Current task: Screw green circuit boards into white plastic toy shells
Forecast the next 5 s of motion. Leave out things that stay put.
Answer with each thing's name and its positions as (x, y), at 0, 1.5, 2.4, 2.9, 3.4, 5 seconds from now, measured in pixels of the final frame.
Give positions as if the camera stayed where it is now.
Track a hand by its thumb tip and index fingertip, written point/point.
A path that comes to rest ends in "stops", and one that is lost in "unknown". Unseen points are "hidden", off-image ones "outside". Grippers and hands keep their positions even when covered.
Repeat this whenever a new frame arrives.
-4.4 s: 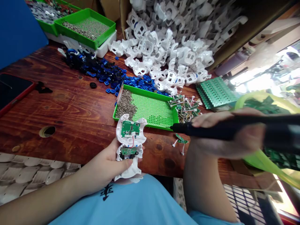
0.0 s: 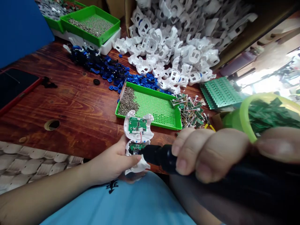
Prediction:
black electric screwdriver: hidden (241, 119) (247, 106) (244, 122) hidden (244, 151)
white toy shell with fitted boards: (138, 142) (140, 143) (140, 136) (138, 140) (139, 143) (138, 150)
left hand: (147, 156)/(144, 136) (147, 159)/(146, 142) (147, 147)/(144, 132) (145, 152)/(141, 135) (143, 158)/(142, 134) (125, 166)/(147, 154)

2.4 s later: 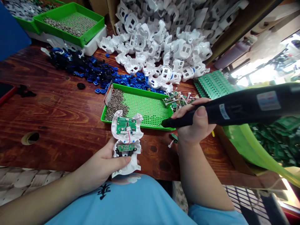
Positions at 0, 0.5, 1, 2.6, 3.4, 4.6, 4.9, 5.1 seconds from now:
black electric screwdriver: (234, 109) (230, 132) hidden (231, 168) hidden hidden hidden hidden
white toy shell with fitted boards: (127, 144) (125, 148) (126, 151) (121, 163) (127, 159) (126, 164) (129, 164) (130, 165)
left hand: (134, 155)/(133, 138) (131, 162)/(130, 141) (129, 169)/(131, 140) (104, 184)/(132, 165) (129, 179)/(134, 155) (122, 183)/(139, 157) (122, 183)/(136, 153) (124, 184)/(138, 157)
right hand: (200, 107)/(195, 104) (263, 123)/(241, 110) unknown

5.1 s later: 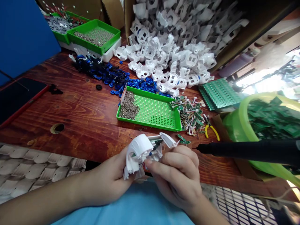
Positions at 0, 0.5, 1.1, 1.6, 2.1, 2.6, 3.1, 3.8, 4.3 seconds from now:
white toy shell with fitted boards: (145, 153) (146, 155) (147, 153) (151, 160) (151, 169) (148, 163) (138, 161) (139, 164) (145, 173)
left hand: (139, 171)/(151, 149) (144, 176)/(153, 148) (138, 168)/(150, 147) (144, 177)/(154, 154) (136, 175)/(156, 160) (128, 153)/(139, 132) (118, 152)/(135, 137) (117, 152)/(129, 136) (116, 154)/(137, 143)
right hand: (155, 164)/(149, 163) (159, 163)/(152, 162) (157, 158)/(153, 161) (150, 174)/(152, 146) (145, 176)/(155, 157) (161, 198)/(158, 142) (144, 190)/(160, 144) (142, 188)/(154, 146) (147, 221)/(184, 153)

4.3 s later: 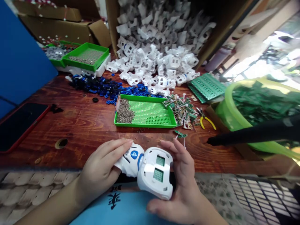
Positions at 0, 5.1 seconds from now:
left hand: (117, 156)/(134, 142) (141, 129)/(149, 124)

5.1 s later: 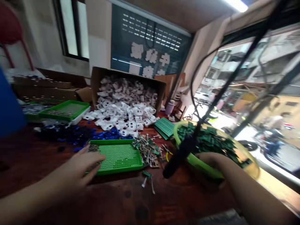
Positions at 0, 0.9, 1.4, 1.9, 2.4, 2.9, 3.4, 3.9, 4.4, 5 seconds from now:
white toy shell: hidden hidden hidden (82, 214) outside outside outside outside outside outside
square green circuit board: hidden hidden hidden (145, 210) (121, 213) (132, 199) outside outside outside (73, 215)
left hand: (97, 174)/(108, 167) (106, 122)/(105, 119) unknown

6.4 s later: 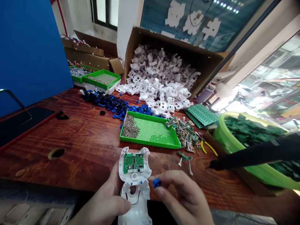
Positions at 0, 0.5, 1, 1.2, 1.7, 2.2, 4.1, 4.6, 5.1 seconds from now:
white toy shell: (135, 184) (143, 199) (146, 201) (145, 199) (137, 190) hidden (156, 174) stops
square green circuit board: (134, 163) (142, 173) (144, 175) (143, 173) (136, 168) hidden (154, 160) stops
blue plastic button: (157, 183) (143, 206) (146, 206) (145, 207) (136, 197) hidden (155, 180) stops
narrow green circuit board with wire: (184, 156) (184, 156) (184, 156) (184, 156) (184, 156) (184, 156) hidden hidden (187, 170)
left hand: (133, 201)/(133, 155) outside/(138, 168) (159, 214)/(146, 176) (158, 209)/(142, 172) (152, 196)/(136, 168) unknown
right hand: (158, 191)/(158, 182) (151, 215)/(151, 205) (153, 207)/(160, 194) (154, 210)/(163, 190) (185, 195)/(186, 191) (190, 159)/(192, 152) unknown

